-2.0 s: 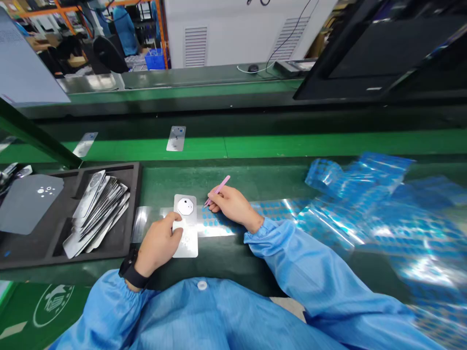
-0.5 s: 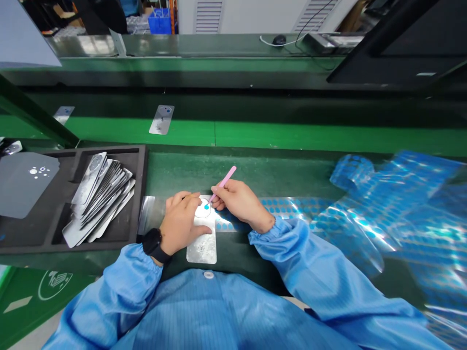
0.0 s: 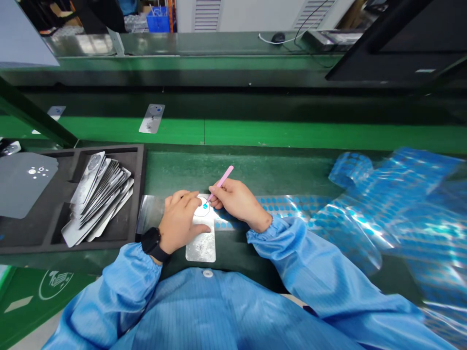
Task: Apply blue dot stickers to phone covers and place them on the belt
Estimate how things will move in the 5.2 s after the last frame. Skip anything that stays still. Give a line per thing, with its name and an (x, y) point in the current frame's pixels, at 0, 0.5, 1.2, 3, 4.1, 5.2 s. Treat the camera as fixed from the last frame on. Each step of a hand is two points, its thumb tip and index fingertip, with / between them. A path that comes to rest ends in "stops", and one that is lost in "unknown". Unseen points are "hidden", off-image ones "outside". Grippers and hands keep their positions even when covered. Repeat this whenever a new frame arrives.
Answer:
pink tweezers: (220, 184) (232, 184) (206, 217) (228, 187) (229, 185) (210, 192)
silver phone cover: hidden hidden hidden (71, 180) (191, 235) (194, 237)
blue dot sticker: (205, 205) (187, 173) (158, 122) stops
blue dot sticker: hidden hidden hidden hidden (218, 212) (196, 217)
left hand: (207, 230)/(202, 207) (207, 229)/(204, 209) (206, 227)/(200, 203) (60, 174)/(47, 163) (201, 223)/(193, 203) (206, 230)/(195, 209)
right hand: (208, 188)/(211, 196) (218, 188)/(215, 193) (208, 216)/(204, 213) (217, 191)/(219, 196) (215, 188)/(218, 200) (199, 196)/(203, 207)

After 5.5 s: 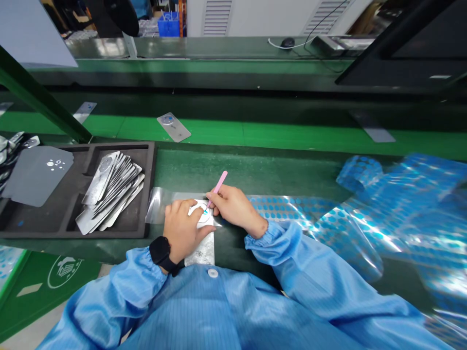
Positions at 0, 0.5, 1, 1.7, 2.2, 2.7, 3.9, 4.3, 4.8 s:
pink tweezers: (217, 190) (217, 205) (207, 222) (211, 176) (253, 155) (239, 193) (235, 192) (240, 189) (219, 194)
silver phone cover: (201, 233) (201, 233) (201, 233) (198, 214) (106, 107) stops
silver phone cover: hidden hidden hidden hidden hidden (83, 170) (200, 241) stops
blue dot sticker: (205, 211) (231, 109) stops
blue dot sticker: hidden hidden hidden hidden hidden hidden (226, 217) (227, 213) (206, 220)
left hand: (213, 228)/(202, 213) (210, 225)/(203, 214) (208, 222)/(197, 209) (200, 216)/(190, 213) (107, 177)/(87, 180) (77, 171)/(76, 168) (210, 235)/(216, 211) (208, 225)/(201, 207) (210, 233)/(202, 211)
right hand: (207, 195)/(209, 204) (220, 207)/(210, 208) (211, 219)/(205, 219) (203, 184)/(204, 179) (237, 161)/(233, 168) (227, 195)/(229, 202) (222, 196)/(227, 202) (225, 191)/(231, 199) (206, 200)/(210, 208)

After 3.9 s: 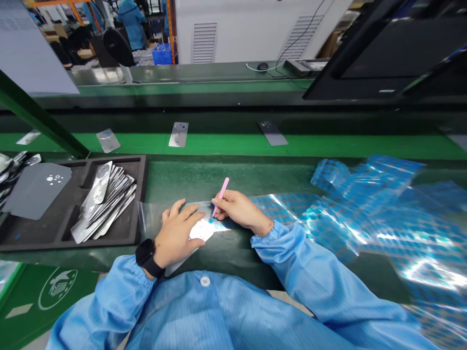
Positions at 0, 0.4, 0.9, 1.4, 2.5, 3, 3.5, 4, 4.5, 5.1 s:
pink tweezers: (220, 196) (224, 193) (206, 200) (202, 201) (203, 217) (197, 235) (189, 213) (206, 131) (214, 179) (222, 205)
silver phone cover: (190, 245) (190, 243) (193, 243) (193, 243) (193, 243) (193, 243) (188, 239) (147, 133) stops
silver phone cover: (272, 133) (272, 133) (272, 133) (272, 133) (272, 133) (272, 133) (272, 133) (205, 129) (181, 192) (185, 241)
blue dot sticker: (212, 220) (211, 216) (185, 223) (183, 222) (152, 128) stops
left hand: (199, 239)/(204, 216) (198, 229)/(191, 213) (200, 238)/(192, 216) (201, 240)/(192, 217) (200, 237)/(193, 225) (201, 235)/(190, 220) (199, 229)/(182, 215) (178, 217)/(176, 210) (177, 200)/(164, 187) (183, 229)/(179, 205)
right hand: (209, 201)/(213, 207) (212, 196)/(217, 203) (194, 205)/(198, 212) (193, 206)/(197, 213) (206, 219)/(197, 221) (204, 232)/(197, 233) (193, 220)/(190, 213) (199, 139)/(208, 137) (204, 193)/(199, 197) (211, 210)/(214, 214)

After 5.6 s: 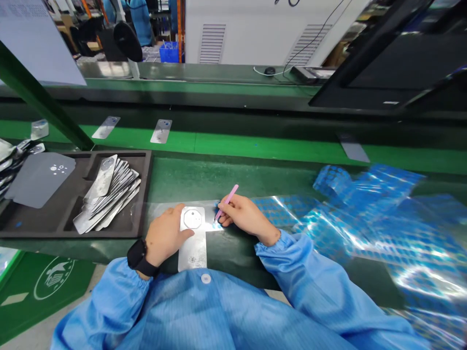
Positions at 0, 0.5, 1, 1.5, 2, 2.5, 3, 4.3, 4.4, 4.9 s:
pink tweezers: (226, 202) (226, 200) (213, 197) (213, 197) (210, 210) (200, 230) (200, 226) (228, 185) stops
silver phone cover: hidden hidden hidden hidden hidden hidden hidden hidden (156, 194) (199, 227)
blue dot sticker: (216, 223) (211, 222) (199, 218) (198, 217) (202, 132) stops
left hand: (188, 230)/(183, 209) (190, 231)/(192, 211) stops
right hand: (214, 206)/(217, 210) (212, 200)/(216, 209) (203, 200)/(205, 206) (203, 202)/(205, 207) (211, 214)/(203, 215) (204, 228)/(197, 223) (201, 228)/(199, 221) (214, 189)/(220, 195) stops

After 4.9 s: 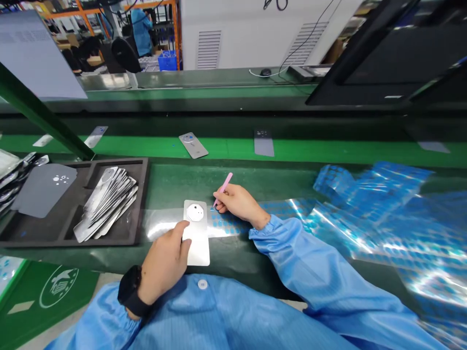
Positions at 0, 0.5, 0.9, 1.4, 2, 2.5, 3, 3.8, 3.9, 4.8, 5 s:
pink tweezers: (223, 190) (215, 192) (214, 196) (214, 197) (213, 197) (216, 194) (213, 196) (218, 195) (217, 196) stops
silver phone cover: (196, 232) (202, 239) stops
blue dot sticker: (213, 209) (204, 216) (205, 220) (204, 219) (204, 219) (205, 217) (202, 223) (205, 218) stops
left hand: (184, 239)/(190, 224) (197, 237)/(195, 212) (199, 239)/(197, 217) (199, 239)/(198, 219) (199, 239)/(198, 218) (197, 238)/(200, 221) (201, 227)/(200, 219) (192, 220)/(193, 216) (196, 226)/(196, 216) (199, 233)/(199, 222) (199, 233)/(201, 223)
right hand: (211, 195)/(215, 198) (203, 199)/(208, 205) (203, 203)/(207, 208) (202, 202)/(207, 208) (204, 202)/(206, 208) (205, 197)/(210, 206) (198, 201)/(207, 209) (203, 199)/(209, 206) (205, 201)/(209, 207) (208, 203)/(211, 209) (209, 203)/(211, 209)

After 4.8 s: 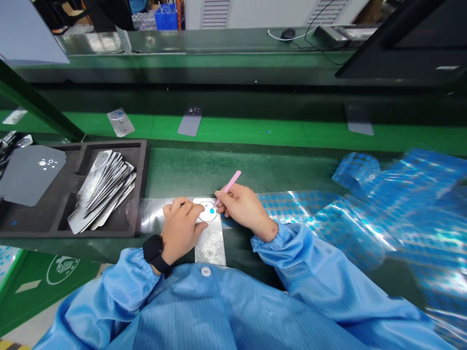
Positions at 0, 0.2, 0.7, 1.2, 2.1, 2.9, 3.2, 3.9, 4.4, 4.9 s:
pink tweezers: (228, 189) (227, 189) (226, 189) (213, 222) (213, 194) (271, 155) (262, 173) (238, 186) stops
silver phone cover: (209, 232) (209, 232) (209, 232) (209, 232) (212, 232) (201, 106) stops
silver phone cover: (190, 121) (190, 121) (190, 121) (190, 121) (190, 121) (146, 108) (160, 135) (201, 217) (204, 221) (204, 221)
blue dot sticker: (212, 211) (212, 210) hidden hidden (216, 209) (206, 101) stops
left hand: (204, 224)/(204, 212) (203, 224)/(206, 214) (202, 224)/(211, 217) (203, 222)/(206, 213) (204, 220)/(202, 208) (159, 120)/(150, 110) unknown
right hand: (215, 194)/(218, 200) (215, 193)/(217, 200) (215, 195)/(217, 200) (219, 220)/(212, 216) (213, 211)/(212, 200) (251, 168)/(249, 167) (250, 176)/(244, 185) (223, 192)/(227, 194) stops

